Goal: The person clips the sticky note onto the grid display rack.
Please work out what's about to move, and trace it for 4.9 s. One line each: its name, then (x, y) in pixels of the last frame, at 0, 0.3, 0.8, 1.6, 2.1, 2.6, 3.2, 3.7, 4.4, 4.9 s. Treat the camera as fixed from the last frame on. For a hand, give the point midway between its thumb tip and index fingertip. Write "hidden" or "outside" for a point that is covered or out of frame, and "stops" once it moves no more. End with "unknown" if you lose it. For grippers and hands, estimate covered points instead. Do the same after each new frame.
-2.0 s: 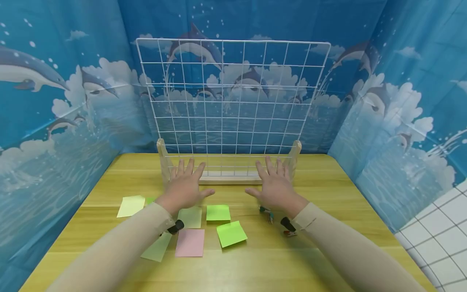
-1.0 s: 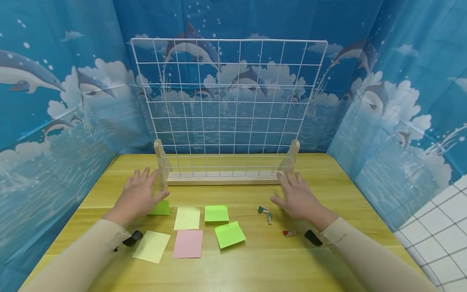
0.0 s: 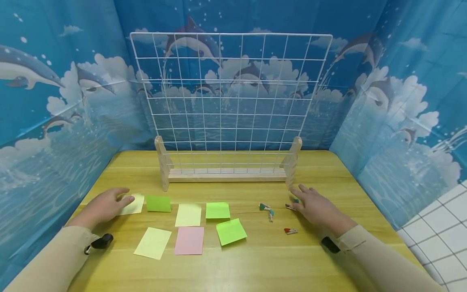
pale yellow sticky note: (133, 205) (133, 205) (134, 205) (132, 206) (130, 207) (128, 193) (143, 170) (160, 150) (171, 134) (172, 130)
small wooden clip with green decoration: (296, 201) (296, 201) (296, 201) (297, 204) (299, 204) (300, 203) (300, 203) (300, 203) (296, 196) (286, 193)
left hand: (140, 194) (140, 199) (141, 202) (138, 200) (133, 201) (127, 184) (140, 160) (160, 139) (171, 122) (174, 117)
right hand: (298, 198) (299, 201) (299, 205) (300, 207) (302, 207) (302, 208) (303, 209) (305, 208) (298, 198) (288, 193)

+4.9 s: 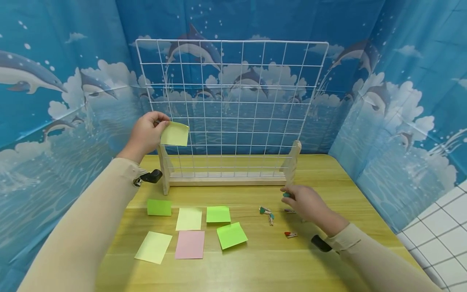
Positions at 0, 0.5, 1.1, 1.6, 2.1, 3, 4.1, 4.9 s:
pale yellow sticky note: (175, 134) (183, 130) stops
small wooden clip with green decoration: (287, 195) (281, 192) (266, 190) (255, 181) (243, 177) (201, 130) (187, 119) (185, 118)
right hand: (288, 196) (283, 194) (273, 189) (261, 181) (248, 177) (209, 130) (194, 116) (193, 116)

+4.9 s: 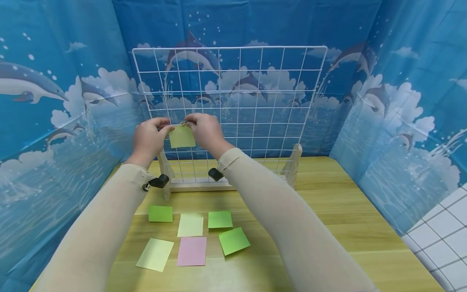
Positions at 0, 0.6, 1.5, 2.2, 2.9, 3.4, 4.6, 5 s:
left hand: (180, 123) (180, 123) (180, 123) (180, 124) (180, 124) (181, 123) (170, 139) (164, 156)
right hand: (192, 121) (191, 122) (189, 121) (189, 119) (192, 121) (193, 120) (255, 166) (277, 175)

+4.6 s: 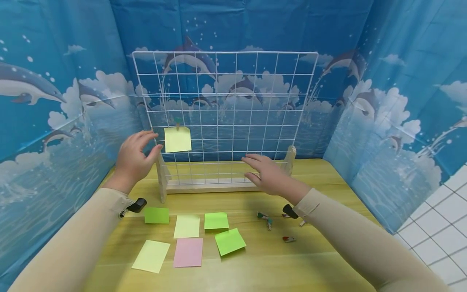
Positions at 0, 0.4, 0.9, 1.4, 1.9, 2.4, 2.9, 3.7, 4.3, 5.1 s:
bright green sticky note: (157, 216) (157, 216) (157, 216) (157, 216) (157, 216) (157, 216) (157, 216) (157, 220) (156, 227) (154, 232)
left hand: (168, 140) (161, 157) (157, 172) (159, 187) (161, 194) (163, 200) (163, 205) (157, 216) (161, 224) (161, 221)
right hand: (250, 167) (272, 176) (291, 180) (304, 189) (310, 198) (312, 204) (313, 207) (312, 215) (312, 221) (310, 223)

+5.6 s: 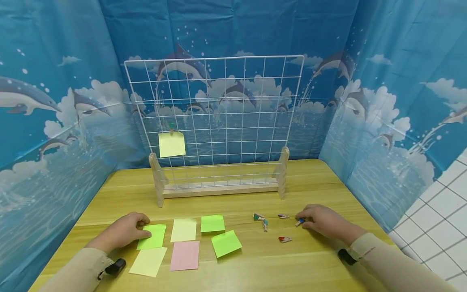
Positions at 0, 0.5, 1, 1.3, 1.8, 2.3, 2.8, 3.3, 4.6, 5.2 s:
bright green sticky note: (152, 237) (152, 237) (151, 235) (151, 235) (151, 235) (152, 235) (149, 232) (144, 223) (173, 178) (184, 159)
left hand: (159, 228) (159, 230) (157, 228) (157, 226) (157, 223) (157, 219) (155, 216) (152, 209) (174, 166) (184, 146)

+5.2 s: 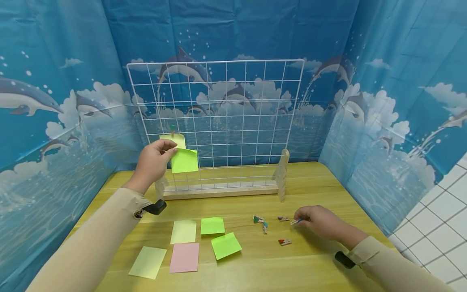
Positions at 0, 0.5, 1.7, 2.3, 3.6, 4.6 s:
bright green sticky note: (185, 161) (194, 150) (196, 144) stops
small wooden clip with blue decoration: (296, 222) (294, 220) (291, 222) (276, 210) (208, 136) (201, 129)
left hand: (184, 148) (192, 135) (195, 129) (196, 130) stops
right hand: (302, 223) (301, 223) (297, 223) (282, 212) (213, 136) (210, 127)

